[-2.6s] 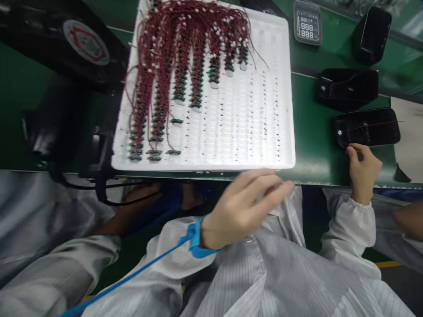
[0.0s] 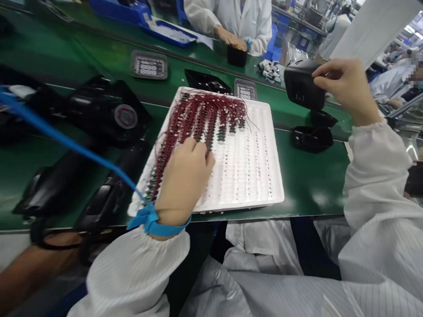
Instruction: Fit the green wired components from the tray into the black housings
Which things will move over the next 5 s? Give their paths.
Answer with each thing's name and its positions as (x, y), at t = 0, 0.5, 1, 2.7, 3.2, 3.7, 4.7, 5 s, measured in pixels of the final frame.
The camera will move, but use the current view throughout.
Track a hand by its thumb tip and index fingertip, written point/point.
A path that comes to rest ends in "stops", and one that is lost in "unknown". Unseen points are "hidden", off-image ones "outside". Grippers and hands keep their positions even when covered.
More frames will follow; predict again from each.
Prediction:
black plastic housing: (305, 85) (316, 136) (324, 177) (304, 175) (302, 172) (314, 184) (315, 176) (313, 176)
green component with red wire: hidden hidden hidden (194, 107) (245, 175) (281, 223) (316, 184) (299, 177)
left hand: (207, 152)/(210, 161) (203, 156)/(201, 158) (202, 153)/(202, 159) (131, 83)/(145, 109) unknown
right hand: (314, 81)/(310, 80) (312, 174)/(308, 177) (289, 165)/(287, 163) (295, 173)/(288, 168) (295, 173)/(290, 169) (298, 203)/(278, 201) (319, 185)/(317, 190) (303, 176)/(302, 183)

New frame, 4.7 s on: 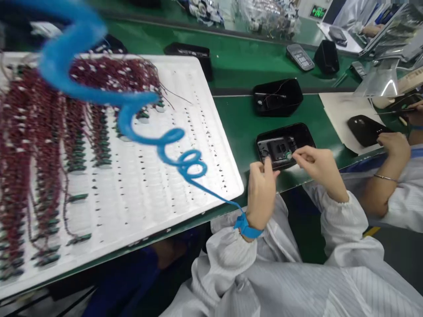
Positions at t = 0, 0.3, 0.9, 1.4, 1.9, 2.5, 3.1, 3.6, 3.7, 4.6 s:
black plastic housing: (286, 146) (284, 146) (285, 144) (283, 145) (285, 146) (288, 140) (297, 133) (312, 109) (320, 102) (323, 103)
black plastic housing: hidden hidden hidden hidden hidden hidden hidden (287, 51) (287, 51) (271, 46)
green component with red wire: (289, 155) (270, 152) (268, 154) (263, 148) (263, 155) (261, 154) (270, 145) (291, 118) (301, 110) hidden
left hand: (274, 172)/(270, 160) (267, 174)/(267, 166) (271, 177)/(271, 166) (276, 167)/(265, 152) (273, 172)/(265, 152) (268, 176)/(261, 154) (274, 166)/(270, 145) (279, 169)/(283, 148) (275, 179)/(280, 165) (264, 211)/(274, 208)
right hand: (291, 156)/(291, 161) (274, 149)/(275, 157) (268, 151)/(272, 155) (268, 146)/(266, 144) (303, 163)/(293, 160) (297, 157)/(291, 160) (296, 153)/(298, 154) (311, 124)/(312, 124) (318, 114)/(319, 110) (274, 57)/(277, 52)

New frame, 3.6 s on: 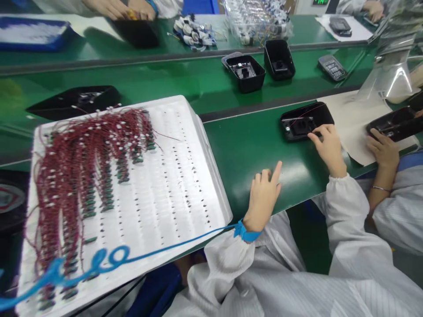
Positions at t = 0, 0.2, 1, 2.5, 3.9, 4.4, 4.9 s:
black plastic housing: (306, 122) (314, 113) stops
black plastic housing: (279, 60) (279, 60) (261, 57) (273, 159) (273, 159) (274, 154) (272, 153)
green component with red wire: (288, 129) (299, 119) hidden hidden hidden hidden hidden
green component with red wire: hidden hidden hidden outside (277, 194) (268, 172) (268, 175)
left hand: (277, 184)/(280, 163) (273, 196)/(277, 181) (256, 236)/(267, 233) outside (275, 195)/(275, 195) (270, 192)/(263, 174) (268, 193)/(264, 173)
right hand: (310, 134)/(311, 132) (316, 123)/(318, 117) (265, 67)/(268, 61) (253, 229)/(244, 220) (280, 194)/(277, 196) (269, 168)/(267, 171) (270, 170)/(270, 173)

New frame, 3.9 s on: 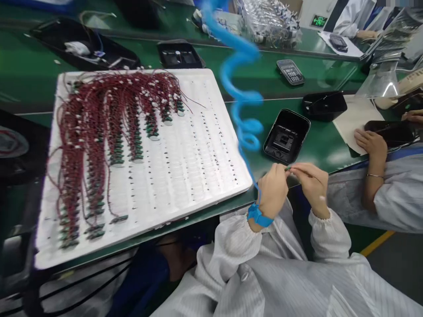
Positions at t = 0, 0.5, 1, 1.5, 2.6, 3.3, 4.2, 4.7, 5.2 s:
black plastic housing: (287, 137) (287, 134) (286, 132) (287, 133) (286, 130) (286, 129) (316, 140) (323, 131) (330, 128)
green component with red wire: (288, 169) (276, 153) (276, 154) (277, 155) (276, 153) (275, 152) (298, 148) (304, 133) (304, 133)
left hand: (286, 171)/(284, 173) (278, 171)/(273, 155) (278, 170)/(274, 153) (279, 172)/(276, 154) (274, 167)/(276, 156) (274, 166)/(275, 155) (273, 174)/(283, 158) (272, 199)/(284, 188) (93, 231)/(88, 203)
right hand: (292, 167)/(289, 169) (278, 150)/(276, 153) (280, 151)/(280, 154) (282, 150)/(285, 146) (287, 158)/(277, 156) (282, 157)/(275, 161) (313, 157)/(310, 156) (308, 144)/(301, 141) (249, 133)/(242, 137)

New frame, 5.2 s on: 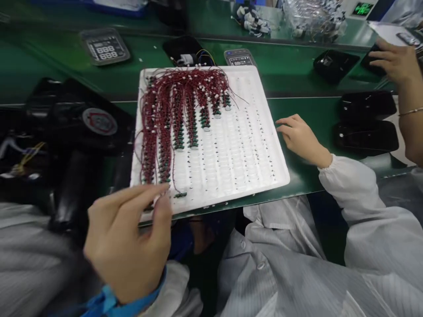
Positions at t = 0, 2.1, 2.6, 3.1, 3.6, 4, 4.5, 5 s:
black plastic housing: (335, 66) (350, 57) (343, 65) (331, 62) (325, 110) (326, 135) (332, 138) (321, 132)
green component with red wire: hidden hidden hidden (237, 153) (389, 223) (332, 196) (336, 186) (318, 159)
right hand: (283, 131)/(274, 134) (333, 78)/(343, 64) (334, 68)/(333, 66) (319, 80)/(315, 79) (316, 121)/(312, 119) (318, 142)/(313, 135) (334, 192)/(328, 185) (343, 160)/(345, 162)

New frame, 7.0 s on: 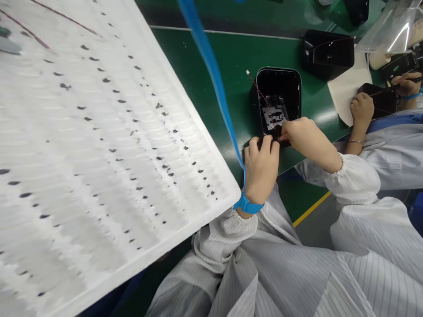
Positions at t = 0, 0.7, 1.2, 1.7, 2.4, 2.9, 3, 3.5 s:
black plastic housing: (276, 106) (278, 105) (276, 106) (301, 123) (322, 100) (324, 115) (315, 111) (325, 58)
left hand: (272, 153)/(275, 147) (274, 150)/(279, 143) (272, 147)/(279, 140) (269, 150)/(278, 137) (268, 153)/(275, 143) stops
right hand: (285, 133)/(282, 137) (287, 135)/(282, 138) (295, 143)/(278, 139) (288, 152)/(284, 141) (296, 105)/(298, 107) (293, 120)/(296, 120) (287, 121)/(288, 120) (300, 77)/(302, 69)

